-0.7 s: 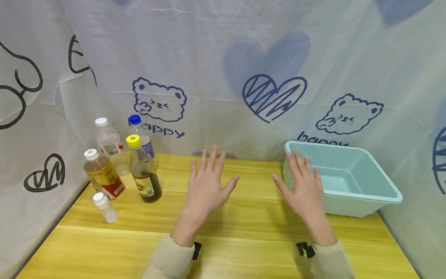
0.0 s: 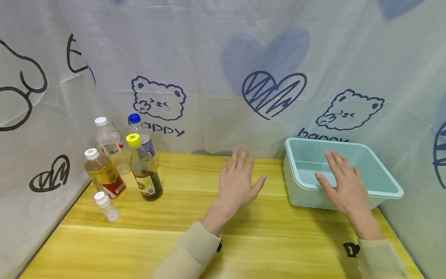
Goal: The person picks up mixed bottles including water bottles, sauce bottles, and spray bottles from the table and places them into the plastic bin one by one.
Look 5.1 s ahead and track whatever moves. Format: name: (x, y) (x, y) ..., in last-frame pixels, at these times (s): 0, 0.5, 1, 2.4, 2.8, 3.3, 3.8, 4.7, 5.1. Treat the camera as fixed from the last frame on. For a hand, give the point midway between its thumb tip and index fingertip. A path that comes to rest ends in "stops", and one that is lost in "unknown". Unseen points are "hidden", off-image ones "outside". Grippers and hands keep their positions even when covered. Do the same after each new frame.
light blue plastic bin: (339, 174) (339, 174) (339, 174) (334, 176) (328, 177) (321, 178) (308, 180) (282, 184) (267, 187)
left hand: (256, 163) (279, 165) (298, 170) (297, 171) unknown
right hand: (316, 162) (344, 167) (364, 171) (371, 176) (365, 176) (357, 178) (346, 180) (318, 186) (305, 191)

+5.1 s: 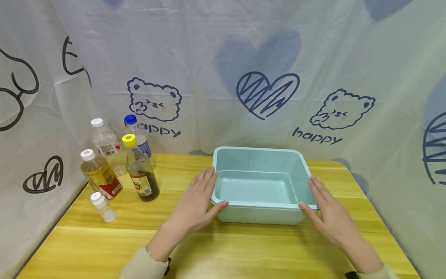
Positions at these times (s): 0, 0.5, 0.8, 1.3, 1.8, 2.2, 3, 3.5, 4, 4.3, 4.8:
light blue plastic bin: (262, 185) (244, 190) (236, 194) stops
yellow-capped dark sauce bottle: (141, 170) (141, 170) (141, 170) (141, 170) (141, 170) (141, 170) (141, 168) (140, 168) (140, 168) (138, 166) (139, 159)
left hand: (221, 184) (200, 191) (191, 194) (187, 193) (144, 160) (126, 154) (139, 156) (141, 157) (141, 157) (138, 154) (139, 149)
right hand: (299, 189) (283, 196) (279, 200) stops

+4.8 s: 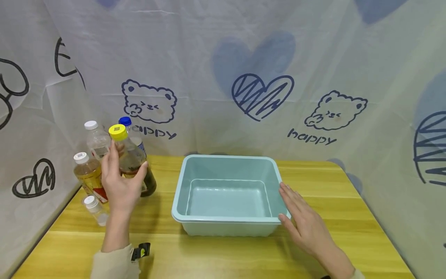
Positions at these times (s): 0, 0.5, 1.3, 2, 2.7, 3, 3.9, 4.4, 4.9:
yellow-capped dark sauce bottle: (134, 161) (141, 153) (182, 145) (221, 150) (249, 156) (258, 158) (258, 172) stops
left hand: (134, 151) (140, 142) (180, 134) (223, 139) (252, 145) (261, 148) (260, 161) stops

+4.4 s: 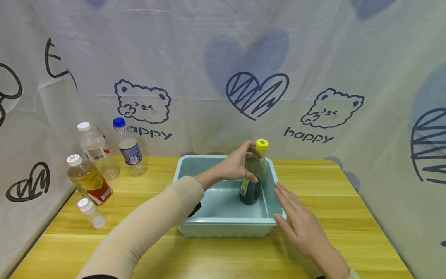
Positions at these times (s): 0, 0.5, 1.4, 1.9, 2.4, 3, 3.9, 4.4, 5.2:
left hand: (256, 162) (255, 164) (237, 140) (216, 123) (189, 114) (147, 132) (91, 171) (87, 186) (94, 197)

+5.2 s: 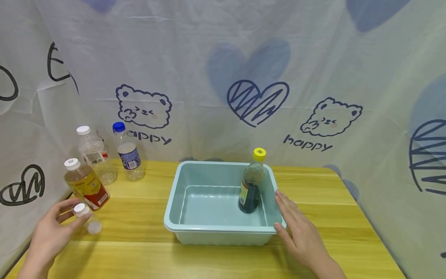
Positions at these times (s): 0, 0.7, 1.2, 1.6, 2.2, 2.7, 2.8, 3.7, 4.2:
small clear bottle with white cap: (88, 219) (89, 219) (93, 212) (107, 198) (128, 179) (143, 168) (145, 166) (177, 153) (203, 159)
left hand: (91, 201) (90, 202) (95, 196) (108, 182) (127, 166) (141, 155) (143, 152) (176, 141) (203, 146)

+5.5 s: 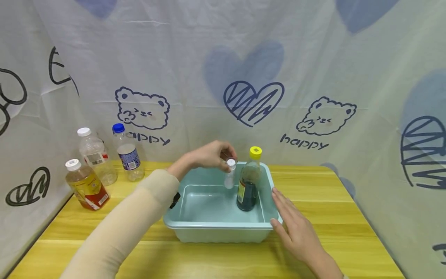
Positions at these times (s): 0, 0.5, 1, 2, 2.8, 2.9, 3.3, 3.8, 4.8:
small clear bottle with white cap: (230, 174) (232, 185) (229, 191) stops
left hand: (230, 165) (231, 175) (228, 180) (229, 180) (231, 150) (227, 144) (203, 135) (170, 141) (81, 159)

